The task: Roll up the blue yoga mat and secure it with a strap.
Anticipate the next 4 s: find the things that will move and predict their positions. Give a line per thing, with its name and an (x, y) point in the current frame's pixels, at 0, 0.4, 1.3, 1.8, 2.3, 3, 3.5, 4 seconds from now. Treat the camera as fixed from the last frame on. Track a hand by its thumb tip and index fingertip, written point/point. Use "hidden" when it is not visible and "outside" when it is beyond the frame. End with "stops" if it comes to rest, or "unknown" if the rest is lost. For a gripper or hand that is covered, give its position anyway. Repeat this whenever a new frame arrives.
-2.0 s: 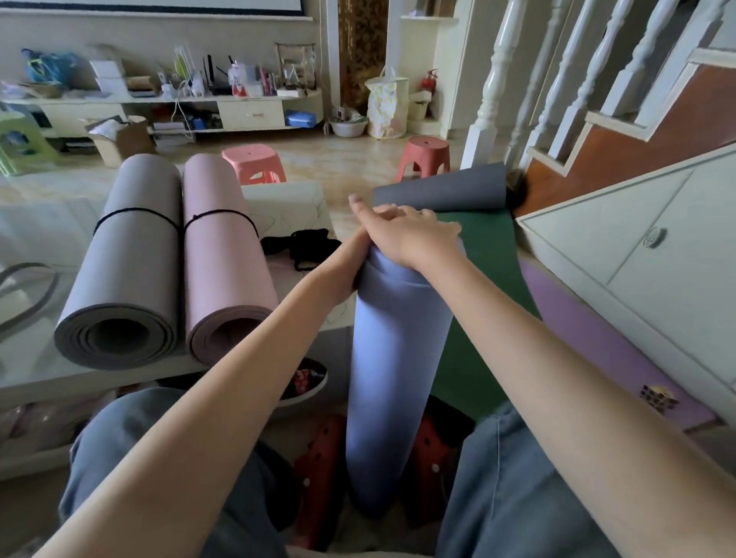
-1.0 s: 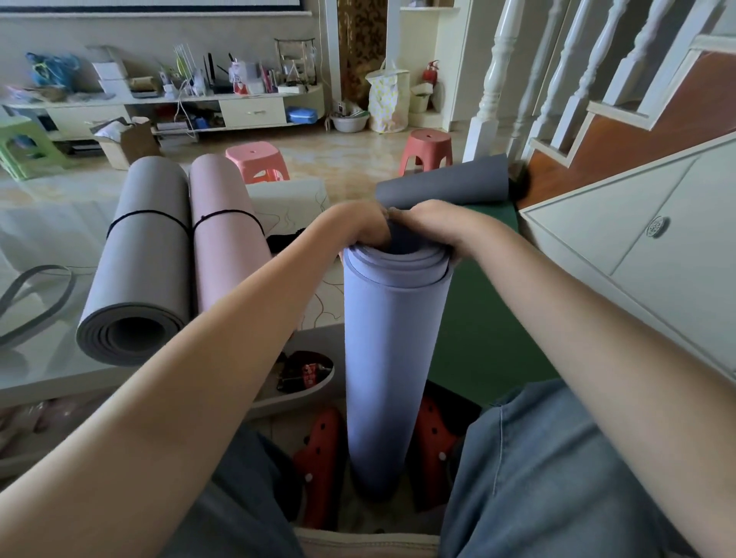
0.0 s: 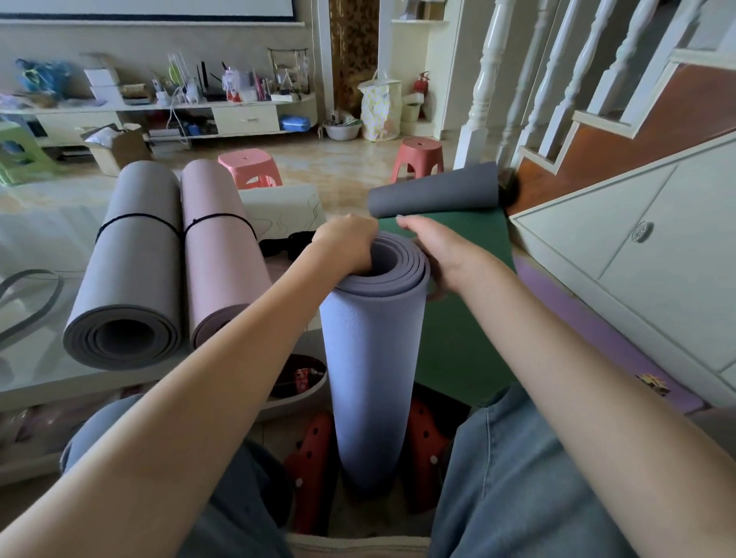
blue yoga mat: (374, 351) (373, 359) (387, 364) (406, 349) (414, 359) stops
black elastic strap loop: hidden hidden hidden hidden (324, 255) (342, 243) (383, 227) (371, 230)
bunch of black straps: (290, 244) (290, 244) (290, 244) (290, 244) (300, 230) (285, 239) (277, 245) (277, 245)
left hand: (364, 250)/(364, 240) (371, 256)/(371, 246) (388, 264)/(389, 247) (398, 242)/(375, 266) (309, 252)/(313, 227) (303, 261)/(304, 240) (365, 248)/(365, 238) (328, 241)/(334, 245)
right hand: (380, 230)/(379, 257) (401, 238)/(393, 267) (378, 215)/(385, 247) unknown

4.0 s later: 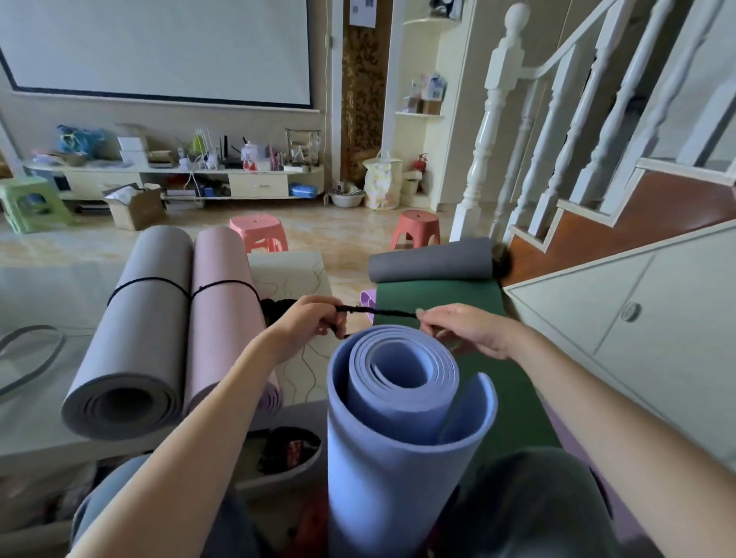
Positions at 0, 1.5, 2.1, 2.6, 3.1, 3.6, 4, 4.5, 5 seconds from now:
blue yoga mat: (397, 454) (387, 453) (368, 433) (370, 443) (374, 448) (380, 457) (366, 446) stops
black elastic strap loop: (377, 312) (370, 312) hidden hidden (394, 306) (411, 318) (422, 327) (411, 298) (385, 317)
left hand: (336, 319)/(342, 324) (360, 342)/(371, 320) (367, 355)/(396, 339) (383, 368)/(410, 349) (400, 360)/(424, 360) (407, 366)/(445, 372) (389, 353)/(424, 326) (379, 300)/(370, 304) (338, 296)/(333, 282)
right hand: (411, 312)/(427, 335) (477, 378)/(479, 420) (424, 328)/(418, 365) (408, 331)/(398, 344) (415, 339)/(401, 352) (426, 352)/(402, 347) (417, 362)/(416, 360) (452, 300)/(451, 297) (431, 334)/(430, 333)

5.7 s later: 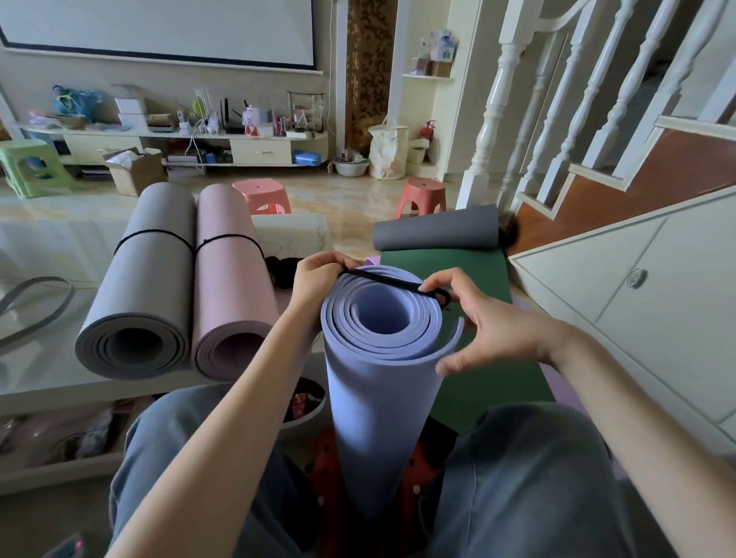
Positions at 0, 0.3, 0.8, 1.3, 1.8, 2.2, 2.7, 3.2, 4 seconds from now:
blue yoga mat: (379, 385) (379, 385) (375, 391) (390, 380) (395, 366) (392, 355) stops
black elastic strap loop: (397, 282) (404, 284) (402, 290) (414, 288) (405, 288) (398, 324) (392, 399) (381, 424) (380, 419)
left hand: (336, 279)/(355, 272) (335, 283)/(352, 278) (345, 258)/(342, 279) (345, 233)/(344, 274) (383, 318)/(363, 288) (361, 310)/(352, 320) (329, 407)/(348, 379) (307, 436)/(332, 403) (348, 414)/(350, 410)
right hand: (429, 372)/(418, 294) (429, 356)/(430, 281) (413, 344)/(466, 327) (397, 366)/(454, 345) (430, 329)/(467, 342) (432, 324)/(438, 328) (463, 419)/(441, 397) (439, 457)/(416, 414) (417, 400)/(414, 416)

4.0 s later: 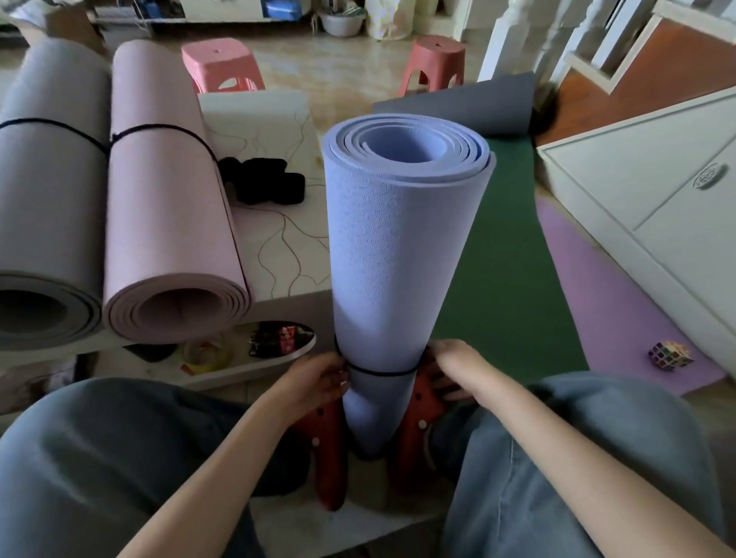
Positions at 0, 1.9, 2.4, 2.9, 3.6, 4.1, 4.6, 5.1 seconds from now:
blue yoga mat: (393, 282) hidden hidden (427, 396) (398, 381) (248, 244) (31, 160) (26, 157)
black elastic strap loop: (381, 373) hidden hidden (447, 232) (388, 297) (249, 110) (26, 42) (19, 35)

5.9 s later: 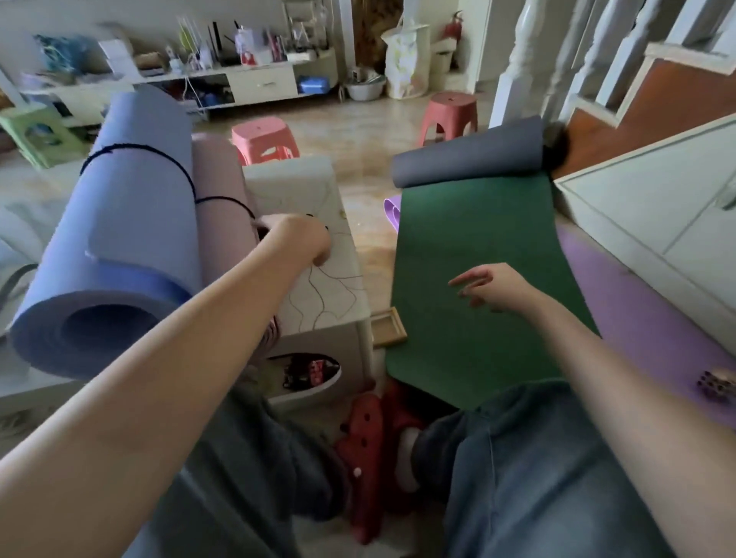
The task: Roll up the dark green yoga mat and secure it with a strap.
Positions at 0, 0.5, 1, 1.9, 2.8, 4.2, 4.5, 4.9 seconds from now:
dark green yoga mat with gray backing: (483, 247) (483, 247) (482, 258) (485, 218) (510, 276) (515, 330) (517, 334) (530, 339)
left hand: (313, 256)/(306, 241) (453, 410)/(449, 379) (444, 336)/(448, 334) (428, 255)/(404, 248) (543, 394)/(503, 345) (549, 348)/(476, 366) (546, 343)/(485, 342) (566, 360)/(492, 358)
right hand: (469, 294)/(455, 288) (486, 397)/(484, 380) (493, 341)/(484, 341) (563, 246)/(605, 254) (582, 346)/(594, 351) (692, 389)/(686, 400) (646, 363)/(674, 405) (679, 385)/(687, 420)

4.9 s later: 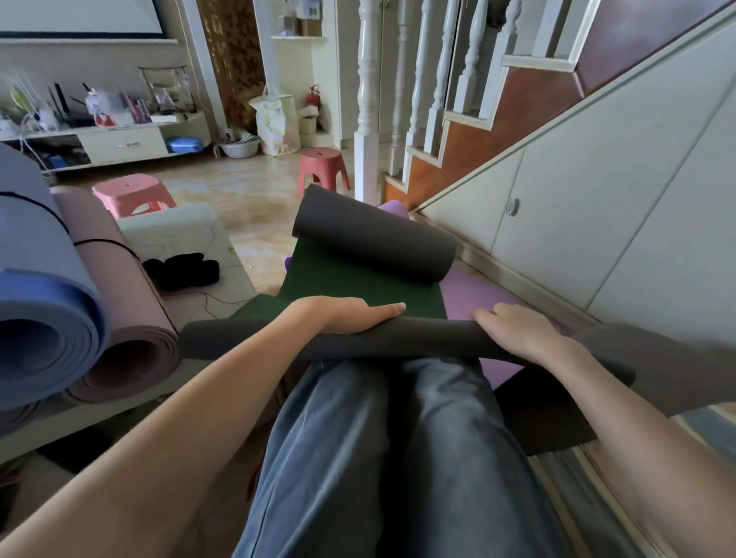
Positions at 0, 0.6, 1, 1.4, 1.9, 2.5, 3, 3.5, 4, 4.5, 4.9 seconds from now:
dark green yoga mat with gray backing: (408, 324) (406, 385) (396, 370) (405, 362) (422, 366) (419, 352) (417, 336) (412, 319) (416, 315) (428, 351) (425, 419)
left hand: (404, 301)/(367, 323) (368, 362)/(314, 389) (309, 323)/(291, 332) (304, 324)/(298, 329) (412, 427)/(413, 353) (380, 392)/(387, 356) (410, 368)/(396, 337) (401, 349)/(390, 334) (400, 348)/(408, 312) (402, 403)/(409, 361) (411, 482)/(410, 421)
right hand: (475, 307)/(488, 331) (467, 381)/(468, 410) (489, 369)/(493, 400) (478, 345)/(493, 372) (499, 344)/(498, 360) (464, 342)/(478, 362) (455, 308)/(465, 340) (416, 357)/(444, 320) (418, 337)/(438, 327) (430, 370)/(453, 372) (430, 442)/(457, 442)

